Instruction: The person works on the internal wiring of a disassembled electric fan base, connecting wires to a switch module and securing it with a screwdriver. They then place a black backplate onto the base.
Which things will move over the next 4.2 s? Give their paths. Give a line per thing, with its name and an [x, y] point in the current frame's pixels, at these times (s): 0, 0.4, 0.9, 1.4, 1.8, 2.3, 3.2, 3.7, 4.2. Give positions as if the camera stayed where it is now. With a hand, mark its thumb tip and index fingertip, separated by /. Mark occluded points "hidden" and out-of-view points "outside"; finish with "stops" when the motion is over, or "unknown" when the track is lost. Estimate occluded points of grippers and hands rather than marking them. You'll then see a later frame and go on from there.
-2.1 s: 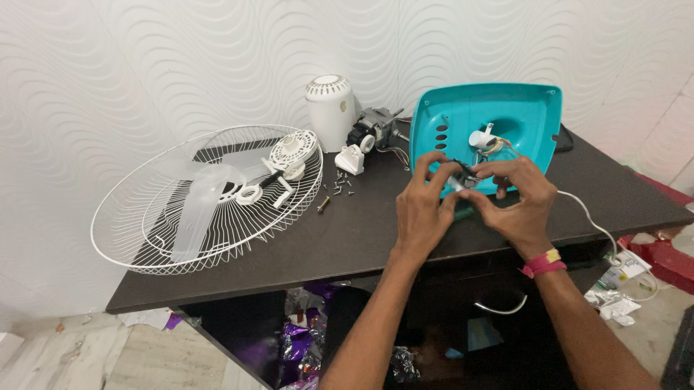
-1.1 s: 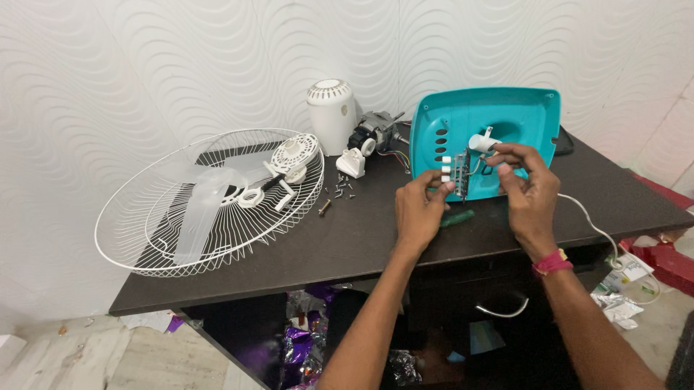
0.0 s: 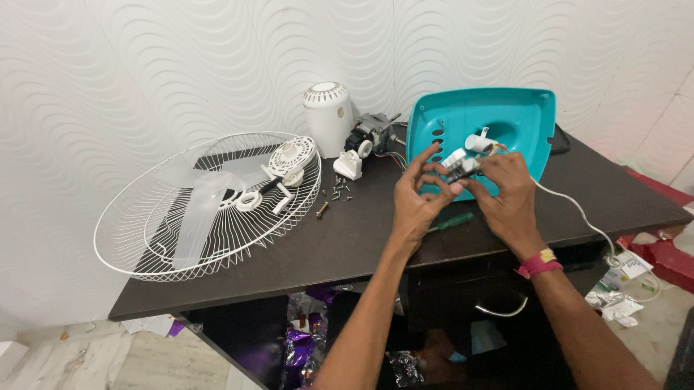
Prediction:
black switch module with white buttons: [460, 168] [472, 161] [448, 154] [440, 150] [446, 149] [440, 150] stops
left hand: [465, 185]/[440, 143] [456, 184]/[403, 146] [452, 181]/[401, 145] [442, 180]/[405, 149] [451, 172]/[429, 162] [447, 174]/[431, 160] [446, 171]/[418, 151] [444, 172]/[417, 151] [434, 176]/[412, 156]
right hand: [461, 182]/[470, 168] [469, 169]/[479, 163] [445, 162]/[459, 157] [434, 159]/[450, 154] [445, 158]/[457, 151] [447, 155]/[458, 139] [455, 161]/[459, 152] [455, 166]/[457, 157] [431, 173]/[432, 167]

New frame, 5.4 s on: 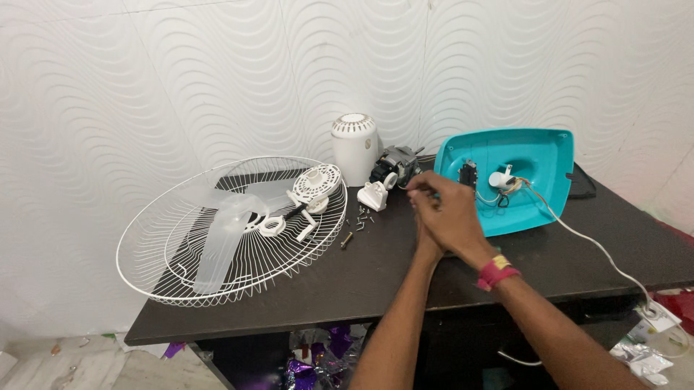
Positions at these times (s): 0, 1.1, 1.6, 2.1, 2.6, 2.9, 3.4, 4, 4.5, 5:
small metal screw: [408, 190] [468, 165] hidden hidden hidden hidden hidden hidden hidden [471, 163]
right hand: [417, 193]/[413, 187] [473, 165]/[477, 161] [470, 163]/[477, 164] [468, 163]/[478, 166] [469, 164]/[474, 163] [469, 163]/[478, 166] [467, 160]/[476, 159] [466, 157]/[481, 164] [460, 157]/[482, 171] [487, 160]/[494, 165]

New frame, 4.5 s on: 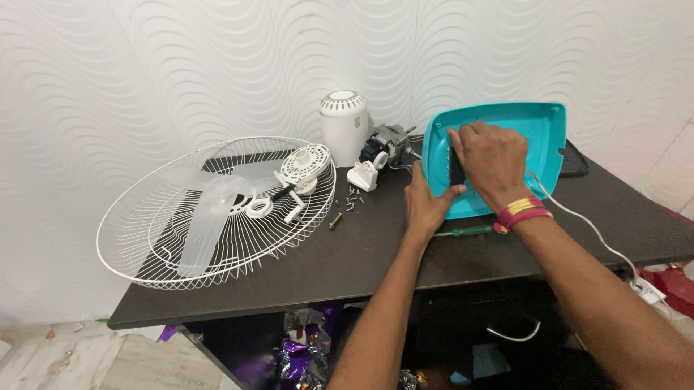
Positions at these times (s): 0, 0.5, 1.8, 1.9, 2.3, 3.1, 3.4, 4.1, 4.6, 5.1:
right hand: [448, 133]/[470, 147] [475, 135]/[482, 140] [457, 143]/[468, 145] [457, 143]/[467, 146] [451, 140]/[467, 135] [458, 142]/[467, 143] [456, 143]/[468, 138] [459, 145]/[472, 140] [459, 144]/[465, 140] [474, 168]/[480, 171]

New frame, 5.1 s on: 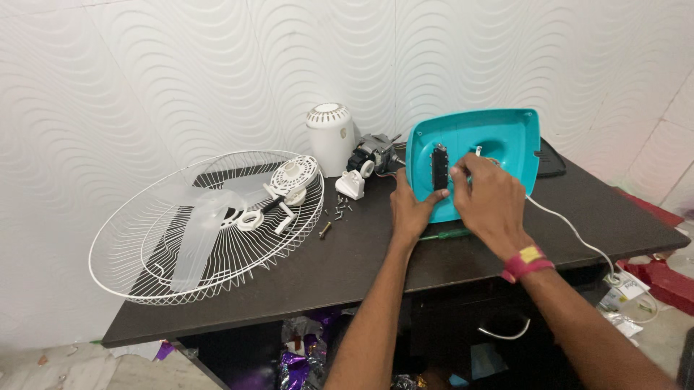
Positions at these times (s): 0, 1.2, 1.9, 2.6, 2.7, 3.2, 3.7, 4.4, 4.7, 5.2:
green-handled screwdriver: [446, 235] [526, 159] [480, 150] [474, 155] [474, 154] [473, 157] [473, 149] stops
right hand: [454, 171]/[460, 173] [529, 151]/[537, 147] [484, 150]/[494, 145] [471, 148]/[486, 162] [473, 146]/[485, 154] [461, 148]/[471, 135] [487, 148]/[485, 142] [465, 155]/[478, 150] [455, 146]/[478, 153] [465, 153]/[482, 144]

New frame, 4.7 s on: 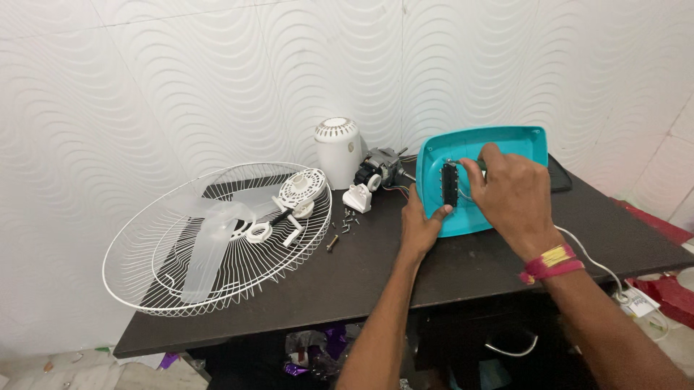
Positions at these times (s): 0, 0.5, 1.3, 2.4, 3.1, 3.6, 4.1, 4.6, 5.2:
green-handled screwdriver: [475, 168] [478, 164] [476, 164] [473, 165] [470, 175] [415, 212] [374, 246] [332, 248] [332, 248]
left hand: [451, 207]/[432, 186] [451, 207]/[431, 186] [450, 207]/[430, 189] [451, 208]/[430, 189] [451, 209]/[430, 191] [447, 213]/[419, 189] [458, 212]/[429, 206] [454, 209]/[417, 192] [458, 210]/[428, 198]
right hand: [463, 163]/[486, 170] [473, 170]/[490, 162] [476, 168]/[488, 167] [474, 170]/[489, 166] [476, 168]/[495, 197] [415, 212]/[426, 209] [372, 262]/[391, 237] [358, 227]/[352, 220] [364, 223]/[360, 219]

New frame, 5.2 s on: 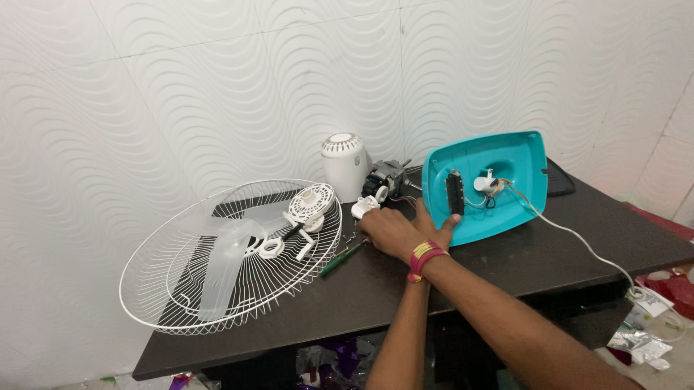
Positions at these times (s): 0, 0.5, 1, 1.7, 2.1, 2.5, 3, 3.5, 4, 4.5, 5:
small metal screw: hidden [369, 214] [467, 216] [459, 220] stops
right hand: [368, 234]/[364, 229] [374, 217]/[376, 212] [468, 218]/[471, 219] [462, 220]/[467, 223] [465, 221]/[467, 219] [465, 217]/[466, 217] [463, 219]/[464, 219] [461, 216]/[468, 222] [460, 217]/[467, 229] [462, 218]/[466, 219] [465, 222]/[471, 215]

